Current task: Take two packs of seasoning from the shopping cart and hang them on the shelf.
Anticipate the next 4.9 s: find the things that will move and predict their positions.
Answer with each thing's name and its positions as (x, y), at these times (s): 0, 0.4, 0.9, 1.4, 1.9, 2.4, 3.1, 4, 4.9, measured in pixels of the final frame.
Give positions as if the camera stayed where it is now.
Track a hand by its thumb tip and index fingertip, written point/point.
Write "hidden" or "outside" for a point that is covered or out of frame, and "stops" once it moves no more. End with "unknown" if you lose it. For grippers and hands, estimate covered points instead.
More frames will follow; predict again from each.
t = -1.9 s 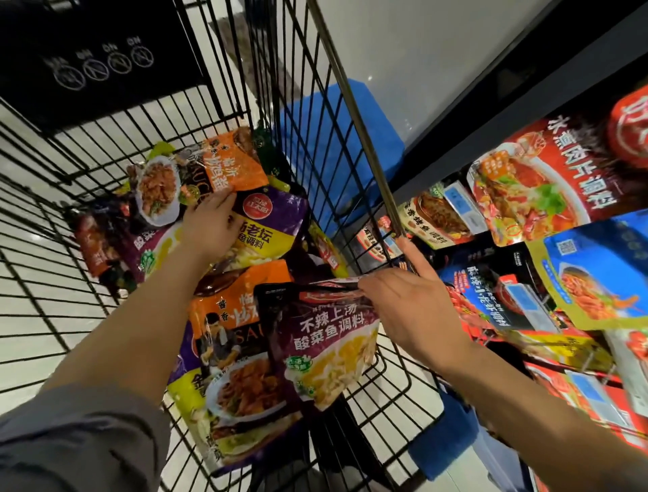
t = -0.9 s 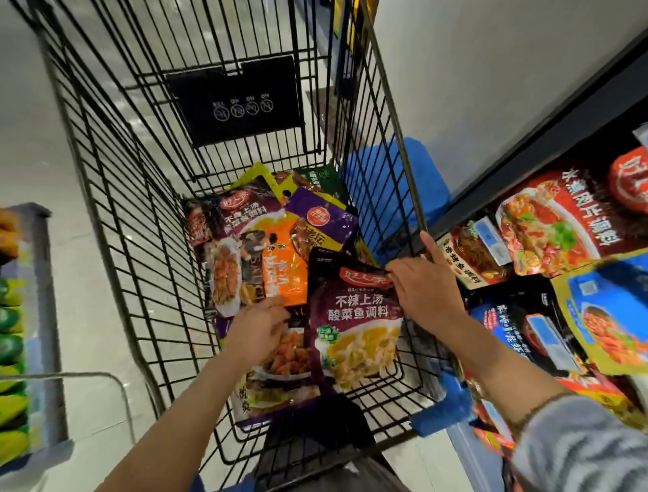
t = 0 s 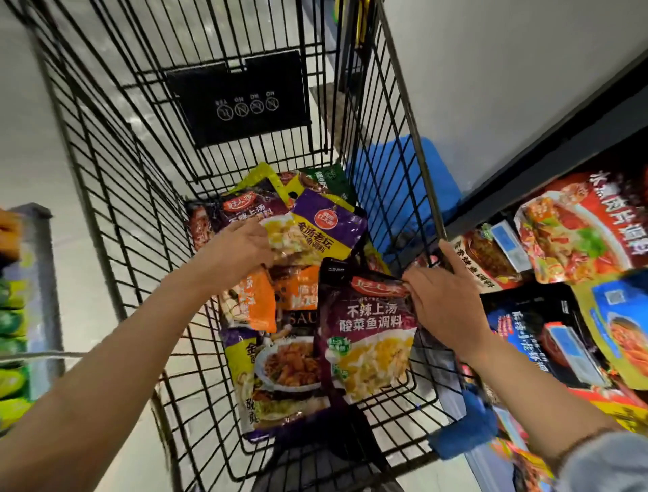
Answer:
maroon fish seasoning pouches: (369, 331) (367, 346) (400, 366) (391, 335) (391, 342) (391, 333) (387, 321) (396, 338) (399, 332)
orange chicken sauce pouches: (246, 296) (250, 395) (300, 424) (299, 345) (299, 368) (294, 346) (298, 344) (305, 361) (341, 353)
left hand: (255, 272)/(265, 264) (225, 339)/(232, 328) (284, 334)/(280, 327) (290, 306)/(293, 273) (405, 272)/(422, 256) (297, 305)/(297, 271) (328, 299)/(302, 258) (318, 303)/(327, 278) (330, 333)/(306, 330)
right hand: (421, 280)/(413, 283) (423, 307)/(414, 305) (457, 344)/(457, 349) (454, 320)/(452, 320) (448, 322)/(442, 324) (451, 331)/(443, 338) (434, 322)/(433, 313) (437, 328)/(434, 321) (435, 329)/(433, 321)

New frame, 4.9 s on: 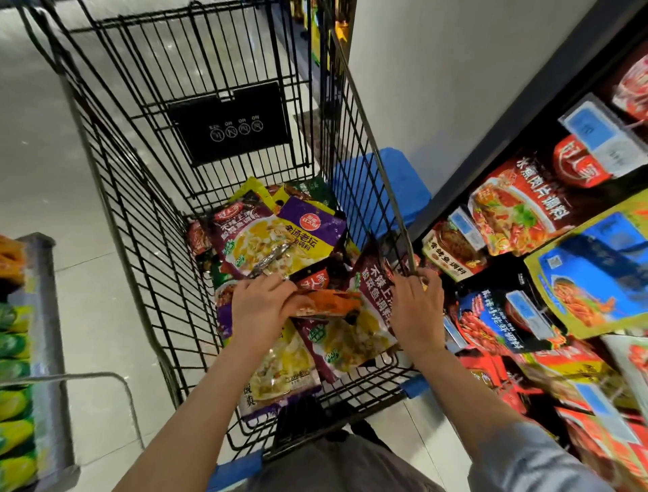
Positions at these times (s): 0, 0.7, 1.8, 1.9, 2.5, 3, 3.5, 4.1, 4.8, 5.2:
maroon fish seasoning pouches: (373, 299) (373, 301) outside hidden hidden hidden hidden hidden hidden hidden
left hand: (310, 291)/(292, 298) (290, 278)/(286, 272) outside outside unknown
right hand: (402, 293)/(399, 286) (407, 278)/(406, 282) unknown

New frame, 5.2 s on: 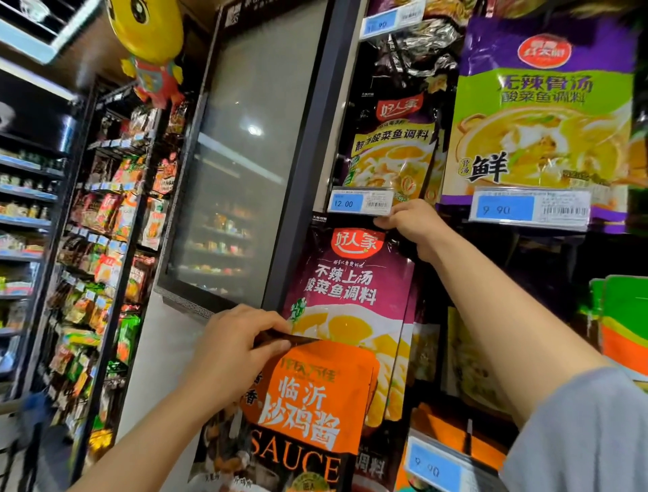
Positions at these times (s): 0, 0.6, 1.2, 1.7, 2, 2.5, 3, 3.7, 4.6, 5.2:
maroon fish seasoning pouches: (352, 307) (352, 308) (363, 303) (354, 304) (359, 305) (377, 311) (368, 304) stops
orange chicken sauce pouches: (292, 426) (286, 426) (290, 402) (281, 422) (234, 438) (183, 464) (274, 453) outside outside outside
left hand: (296, 339)/(297, 331) (286, 336)/(290, 327) (280, 307)/(283, 302) (270, 321)/(272, 316) (240, 339)/(239, 328) (196, 349)/(202, 335) (319, 359)/(313, 345) outside unknown
right hand: (374, 223)/(373, 216) (375, 232)/(375, 226) (379, 226)/(377, 227) (392, 244)/(400, 232) (317, 337)/(318, 291) (332, 337)/(338, 295) (364, 354)/(358, 351) outside unknown

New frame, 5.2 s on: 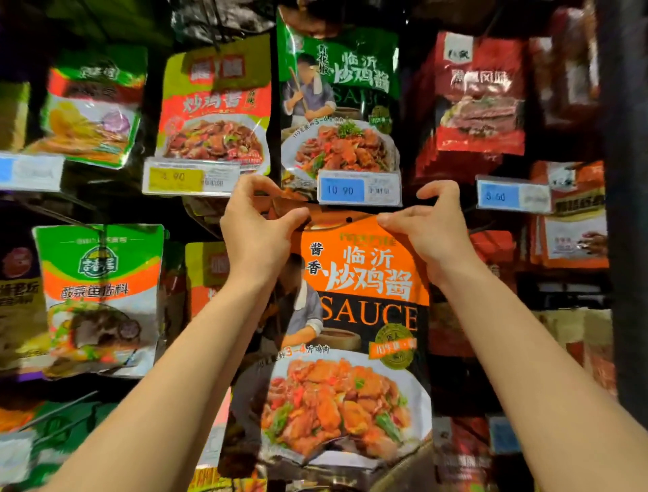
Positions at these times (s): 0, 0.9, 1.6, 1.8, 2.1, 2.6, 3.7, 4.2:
orange chicken sauce pouches: (339, 340) (349, 323) (344, 296) (348, 293) (348, 293) hidden hidden hidden
left hand: (309, 205)/(283, 192) (330, 340)/(292, 268) (279, 351)/(280, 310) (147, 374)/(155, 357) outside unknown
right hand: (377, 219)/(417, 194) (327, 387)/(329, 308) (319, 359)/(318, 310) (220, 383)/(227, 335) outside unknown

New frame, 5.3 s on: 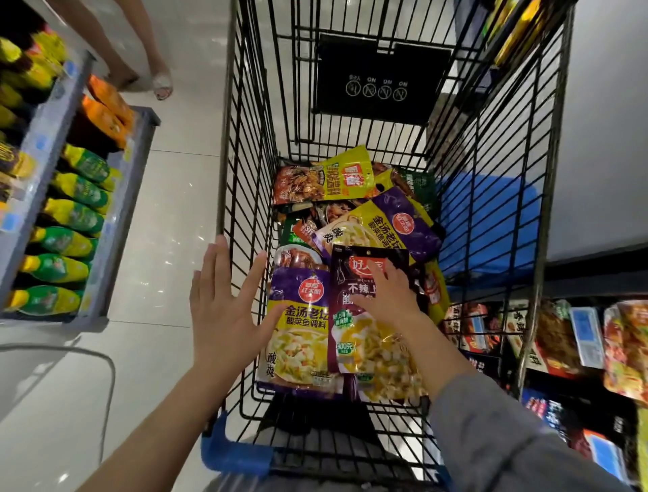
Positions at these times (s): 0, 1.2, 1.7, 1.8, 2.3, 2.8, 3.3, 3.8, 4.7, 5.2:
maroon fish seasoning pouches: (369, 309) (381, 345) (384, 354) (390, 359) (410, 378) (422, 363) (416, 364) (412, 373) (407, 365) (410, 363)
purple and yellow seasoning pouches: (380, 231) (380, 231) (380, 231) (380, 231) (380, 231) (380, 238) (368, 245) (312, 311) (310, 335) (311, 340)
left hand: (283, 298)/(259, 252) (283, 306)/(267, 257) (283, 306)/(266, 257) (283, 307)/(266, 258) (344, 281)/(338, 247) (343, 286)/(372, 257) (331, 275)/(358, 266) (313, 363)/(321, 348) (330, 304)/(322, 275) (316, 287)/(311, 260)
right hand: (352, 296)/(370, 262) (384, 294)/(385, 275) (397, 294)/(396, 288) (408, 300)/(405, 292) (471, 374)/(459, 358) (475, 359)/(458, 352) (478, 356)/(462, 350) (473, 351)/(460, 343) (473, 359)/(459, 343) (475, 360)/(463, 341)

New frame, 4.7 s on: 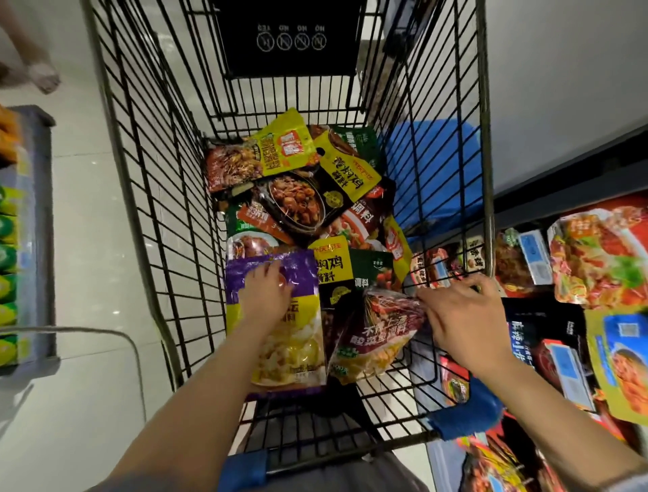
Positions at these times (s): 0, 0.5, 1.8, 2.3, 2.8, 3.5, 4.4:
maroon fish seasoning pouches: (377, 333) (378, 333) (379, 340) (378, 368) (379, 371) (599, 428) outside
purple and yellow seasoning pouches: (278, 323) (281, 327) (293, 367) (277, 328) (281, 333) (382, 336) outside
left hand: (293, 285)/(278, 258) (275, 271)/(264, 245) (281, 334)/(282, 332) (254, 295)/(258, 288) (255, 302)/(258, 293) (378, 281)/(393, 261) unknown
right hand: (440, 307)/(424, 295) (442, 307)/(427, 292) (446, 318)/(440, 309) (414, 329)/(408, 327) (412, 327)/(406, 319) outside unknown

